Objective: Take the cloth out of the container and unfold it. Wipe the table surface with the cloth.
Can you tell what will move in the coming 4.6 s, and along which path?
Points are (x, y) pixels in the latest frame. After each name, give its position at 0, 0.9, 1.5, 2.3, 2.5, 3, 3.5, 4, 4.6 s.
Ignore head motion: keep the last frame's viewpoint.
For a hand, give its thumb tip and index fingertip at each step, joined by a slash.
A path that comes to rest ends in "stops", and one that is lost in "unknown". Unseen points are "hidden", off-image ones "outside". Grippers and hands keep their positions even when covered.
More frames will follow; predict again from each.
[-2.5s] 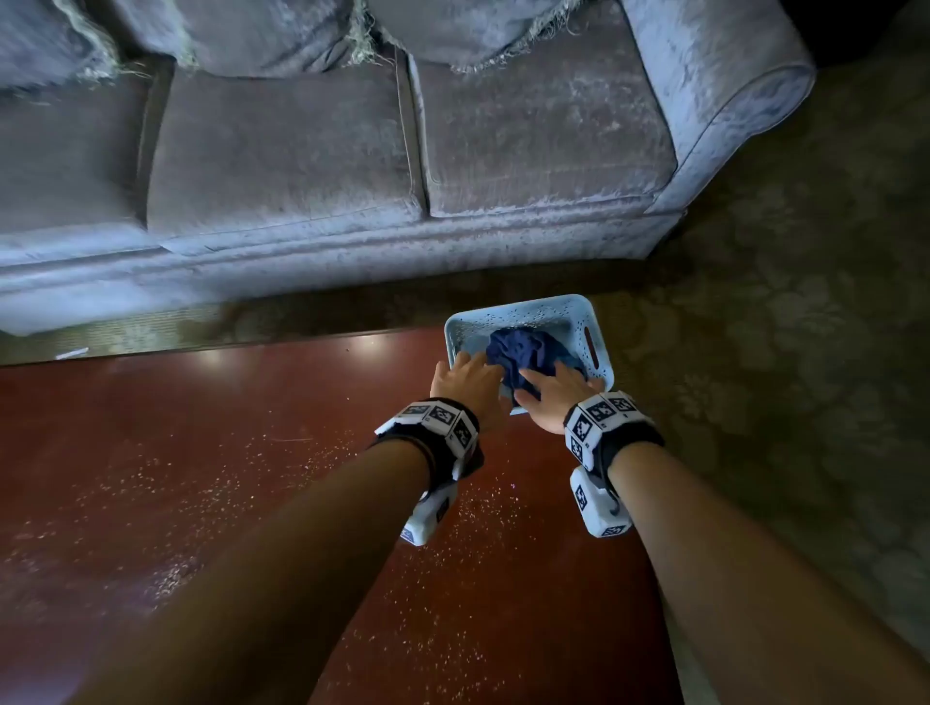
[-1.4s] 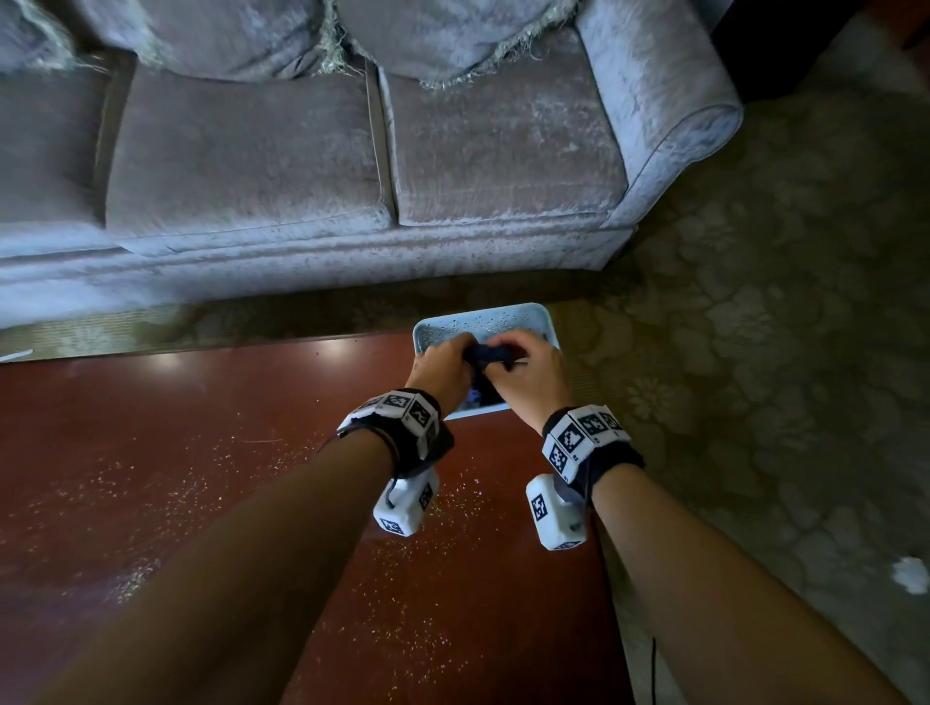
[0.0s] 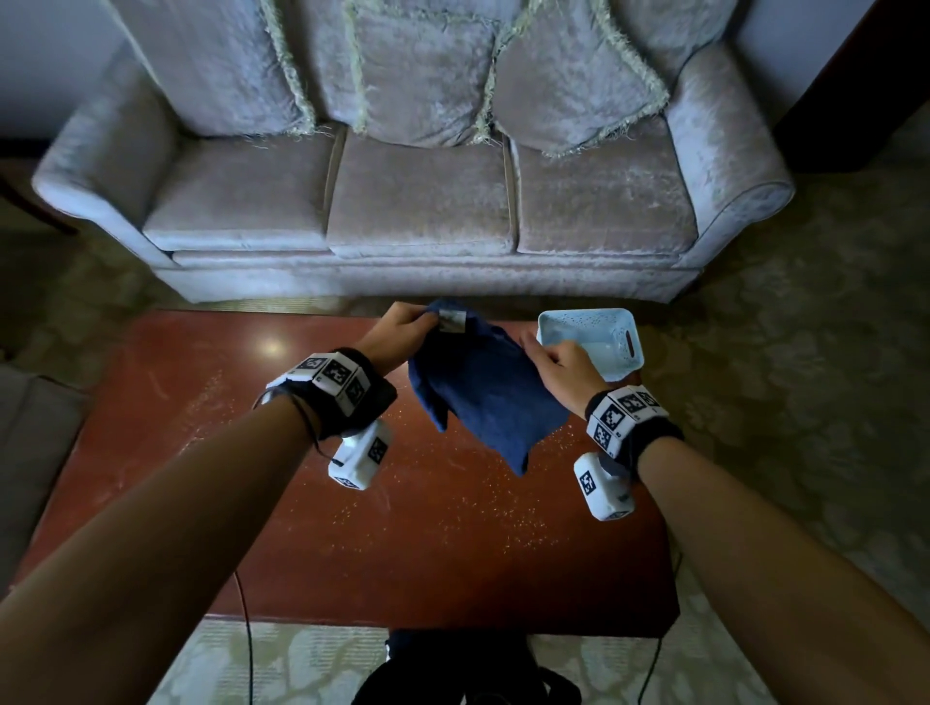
dark blue cloth: (484, 381) (495, 420) (514, 394) (499, 454) (500, 453) (503, 451) (508, 468) (524, 472) (533, 453)
left hand: (431, 317)/(450, 324) (430, 373)/(433, 392) (457, 379)/(459, 390) (434, 455)/(434, 454) (458, 460)/(447, 438) (486, 483)/(486, 448) (495, 499)/(493, 462) (505, 493)/(506, 461) (515, 474)/(515, 442)
right hand: (520, 336)/(553, 373) (542, 423)/(576, 435) (570, 414)/(579, 409) (544, 444)/(543, 431) (532, 458)/(528, 443) (525, 479)/(519, 449) (528, 489)/(523, 454) (543, 494)/(543, 460) (547, 474)/(553, 446)

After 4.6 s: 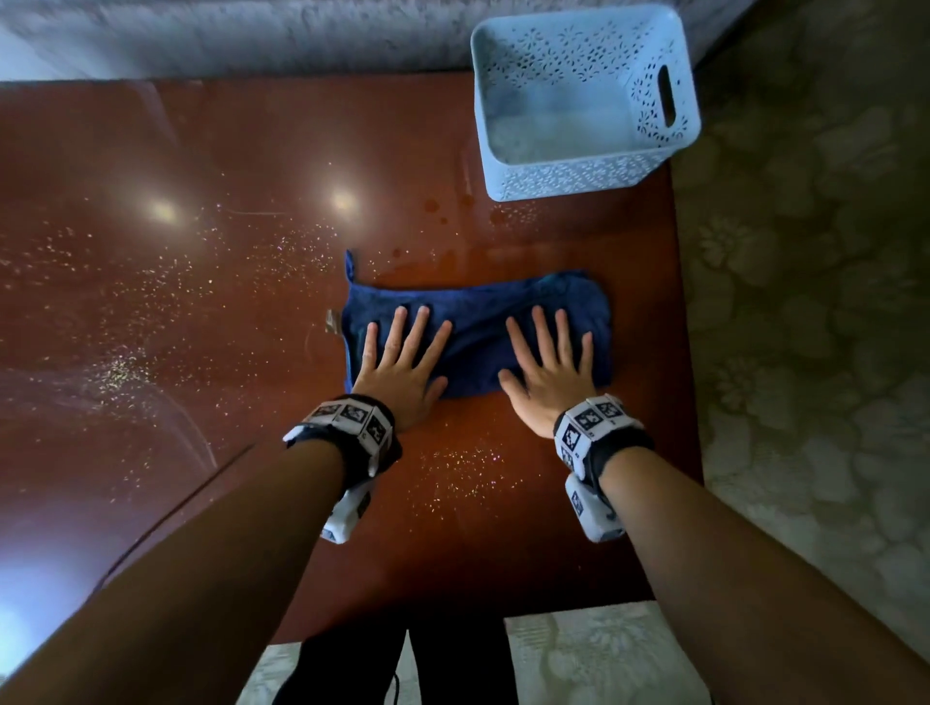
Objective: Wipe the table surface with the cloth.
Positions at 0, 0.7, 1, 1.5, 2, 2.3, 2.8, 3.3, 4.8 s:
dark blue cloth: (477, 336) (474, 384) (468, 409) (445, 474) (426, 519) (454, 497) (524, 398) (554, 316) (582, 516)
left hand: (446, 376)/(443, 319) (439, 418)/(441, 363) (431, 445)/(437, 387) (398, 525)/(412, 455) (379, 564)/(399, 491) (417, 527)/(430, 461) (488, 436)/(501, 370) (519, 369)/(532, 296) (527, 565)/(558, 503)
right hand: (504, 370)/(513, 318) (498, 428)/(512, 371) (493, 460)/(506, 398) (466, 530)/(483, 466) (442, 579)/(462, 516) (467, 551)/(490, 488) (543, 444)/(560, 381) (576, 362)/(585, 299) (596, 566)/(624, 509)

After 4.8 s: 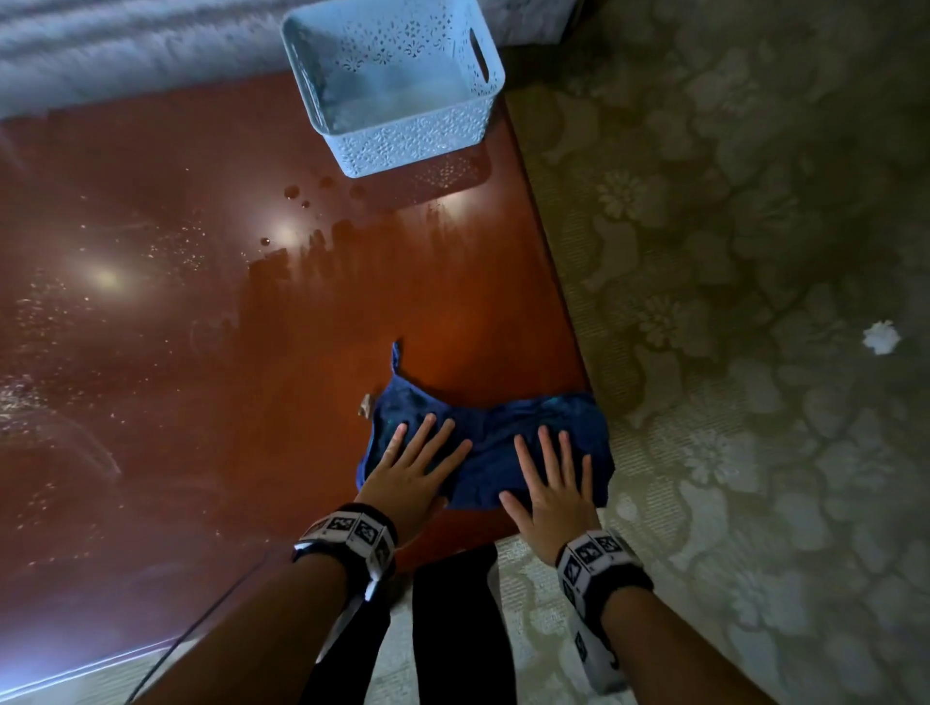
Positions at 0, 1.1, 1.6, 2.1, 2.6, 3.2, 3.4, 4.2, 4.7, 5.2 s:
dark blue cloth: (484, 451) (368, 285) (449, 266) (493, 384) (462, 475) (389, 508) (356, 522) (210, 552) (156, 450) (175, 331)
left hand: (443, 506)/(461, 443) (323, 296)/(328, 267) (424, 318)/(434, 282) (473, 434)/(473, 411) (412, 516)/(443, 454) (327, 557)/(361, 483) (297, 584)/(320, 502) (159, 626)/(171, 534) (116, 511)/(111, 438) (141, 402)/(137, 320)
right hand: (501, 492)/(521, 436) (339, 307)/(329, 257) (457, 278)/(475, 229) (497, 409)/(528, 356) (451, 498)/(500, 454) (373, 541)/(423, 481) (343, 562)/(385, 494) (196, 595)/(236, 514) (149, 490)/(188, 414) (172, 367)/(196, 298)

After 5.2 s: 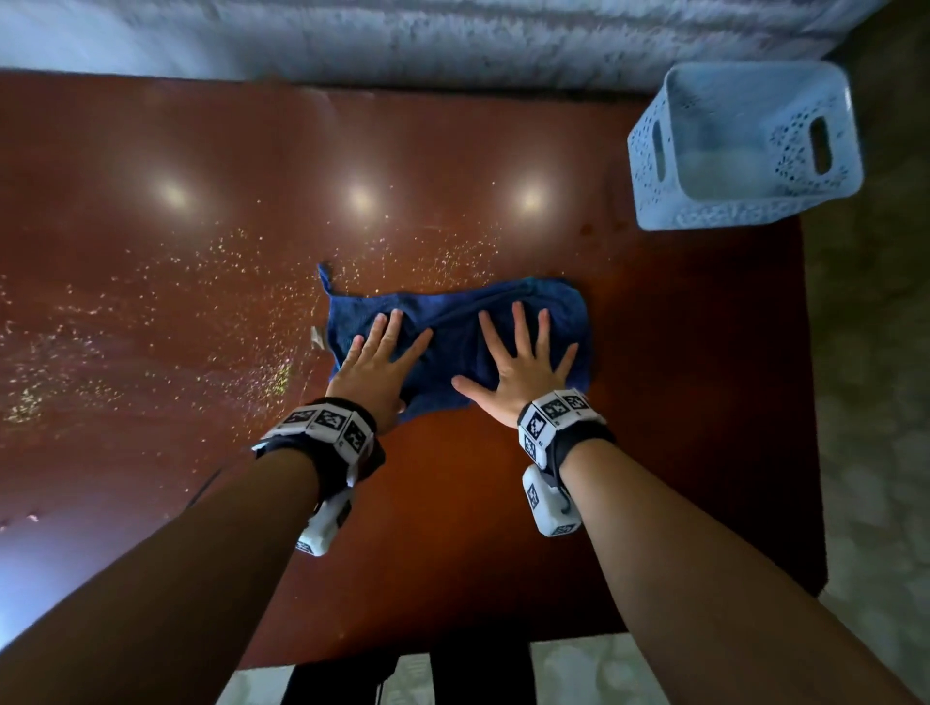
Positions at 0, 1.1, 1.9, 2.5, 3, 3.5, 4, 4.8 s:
dark blue cloth: (456, 343) (483, 191) (473, 162) (428, 243) (380, 265) (390, 163) (398, 172) (423, 188)
left hand: (401, 403)/(425, 324) (423, 254)/(450, 170) (431, 231)/(438, 137) (372, 321)/(385, 223) (328, 339)/(338, 245) (352, 238)/(352, 143) (353, 244)/(364, 157) (398, 184)/(399, 171)
right hand: (453, 381)/(481, 315) (502, 214)/(507, 158) (493, 184)/(495, 124) (447, 277)/(447, 211) (397, 304)/(401, 232) (418, 186)/(425, 131) (409, 197)/(428, 168) (439, 197)/(439, 186)

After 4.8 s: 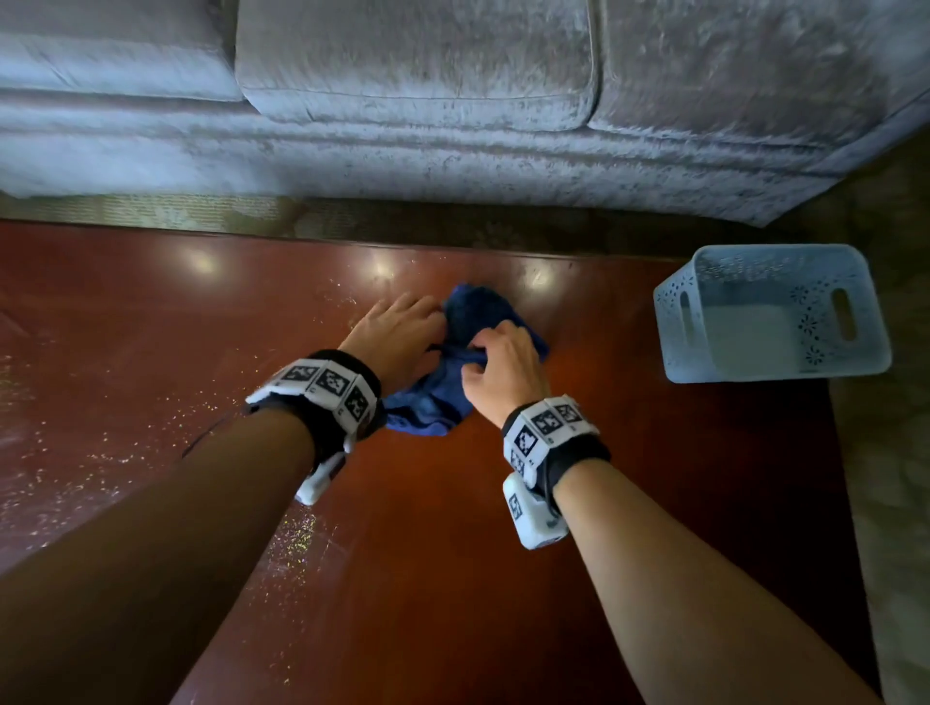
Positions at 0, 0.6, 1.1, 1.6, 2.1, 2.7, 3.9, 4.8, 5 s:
dark blue cloth: (459, 353) (513, 332) (541, 310) (466, 284) (444, 284) (359, 331) (519, 309) (248, 572) (223, 600)
left hand: (436, 352)/(437, 336) (459, 355)/(467, 355) (421, 337)/(437, 335) (402, 329)/(415, 285) (416, 328)/(433, 283) (331, 349)/(329, 345) (434, 365)/(463, 325) (207, 636)/(226, 518) (185, 694)/(190, 573)
right hand: (475, 362)/(474, 349) (502, 387)/(501, 351) (517, 342)/(530, 302) (428, 319)/(439, 273) (427, 332)/(437, 283) (341, 391)/(347, 333) (494, 335)/(524, 298) (221, 665)/(233, 583) (203, 682)/(204, 614)

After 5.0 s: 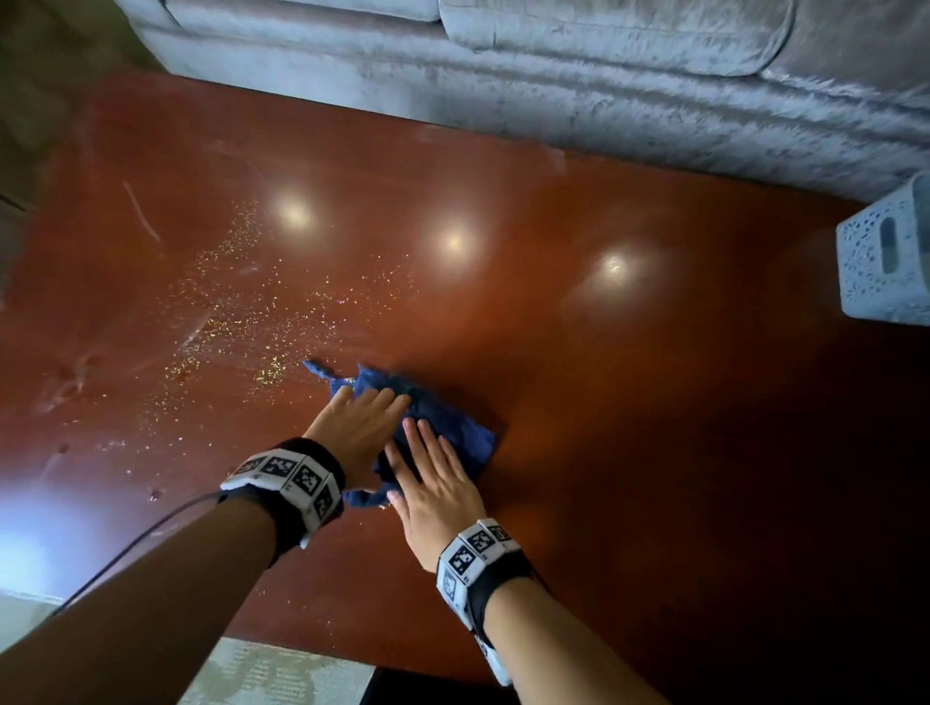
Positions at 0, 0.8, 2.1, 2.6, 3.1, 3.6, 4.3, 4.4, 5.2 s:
dark blue cloth: (413, 433) (488, 473) (471, 611) (288, 565) (344, 573) (296, 565) (343, 397) (345, 380) (404, 264)
left hand: (386, 496)/(387, 405) (448, 501)/(493, 452) (429, 661)/(470, 613) (220, 652)/(274, 576) (289, 655)/(332, 591) (259, 641)/(287, 566) (309, 434)/(343, 384) (317, 416)/(350, 364) (378, 300)/(407, 251)
right hand: (392, 496)/(394, 442) (454, 525)/(472, 472) (441, 667)/(461, 615) (269, 630)/(279, 572) (334, 639)/(341, 580) (301, 619)/(289, 565) (344, 439)/(337, 402) (351, 422)/(344, 384) (416, 296)/(399, 268)

